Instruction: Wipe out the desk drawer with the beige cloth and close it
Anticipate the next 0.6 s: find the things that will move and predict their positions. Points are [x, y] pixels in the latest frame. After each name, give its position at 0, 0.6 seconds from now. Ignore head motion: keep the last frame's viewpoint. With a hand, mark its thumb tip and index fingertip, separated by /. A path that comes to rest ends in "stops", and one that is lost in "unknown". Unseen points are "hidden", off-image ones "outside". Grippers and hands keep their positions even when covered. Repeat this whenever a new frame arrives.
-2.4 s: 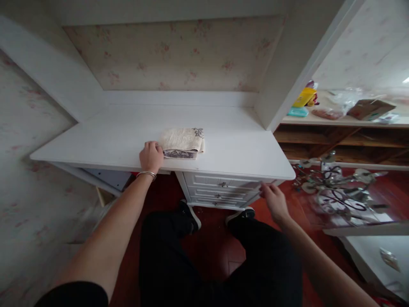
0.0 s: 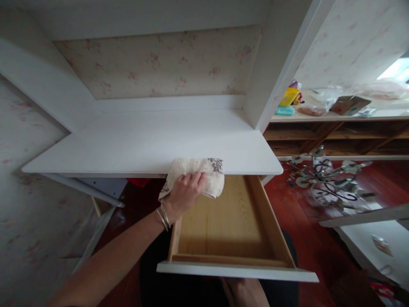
beige patterned cloth: [194, 175] [204, 186]
left hand: [197, 184]/[206, 176] [213, 201]/[213, 186]

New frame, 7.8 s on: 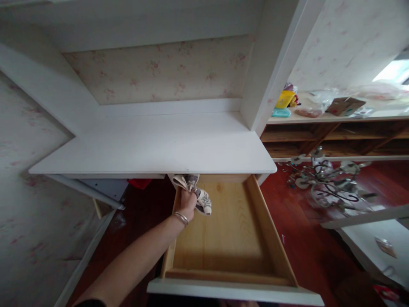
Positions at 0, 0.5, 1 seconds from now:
beige patterned cloth: [194, 192] [234, 194] [257, 220]
left hand: [198, 190]/[196, 184] [240, 197]/[239, 187] [254, 241]/[259, 231]

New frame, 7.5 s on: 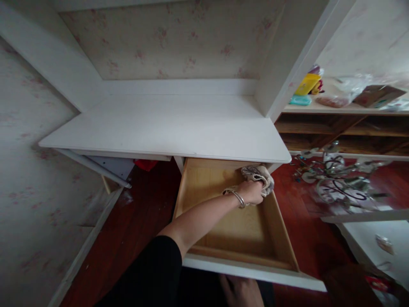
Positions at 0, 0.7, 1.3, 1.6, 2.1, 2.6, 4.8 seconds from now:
beige patterned cloth: [258, 178] [223, 241] [199, 181] [196, 174] [188, 175] [188, 179] hidden
left hand: [261, 201]/[266, 192] [208, 242]/[212, 245] [197, 177]/[196, 183] [196, 174]/[204, 173] [180, 181]/[190, 176] [178, 187]/[190, 179] unknown

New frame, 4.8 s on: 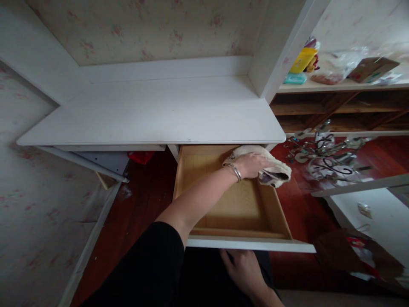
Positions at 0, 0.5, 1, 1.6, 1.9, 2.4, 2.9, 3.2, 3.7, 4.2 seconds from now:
beige patterned cloth: hidden [289, 231] [227, 190] [182, 161] [179, 193] [199, 229] [276, 234] [290, 225] [280, 197] [272, 187]
right hand: [224, 248]/[221, 253] [224, 247]/[218, 245] [224, 250]/[219, 250] stops

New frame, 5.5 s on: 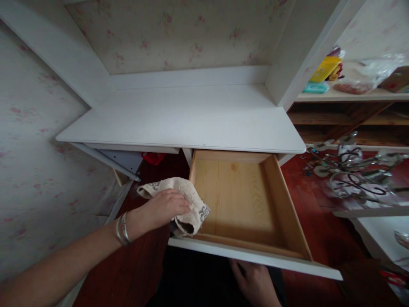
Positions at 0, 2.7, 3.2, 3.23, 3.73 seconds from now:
beige patterned cloth: hidden [175, 210] [186, 188] [185, 184] [206, 159]
white-fronted wooden desk drawer: [243, 210] [232, 161] [231, 156] stops
right hand: [233, 260]/[228, 261] [227, 166]/[226, 168] [231, 164]/[230, 160] [234, 163]/[233, 159] [281, 128]/[285, 129]

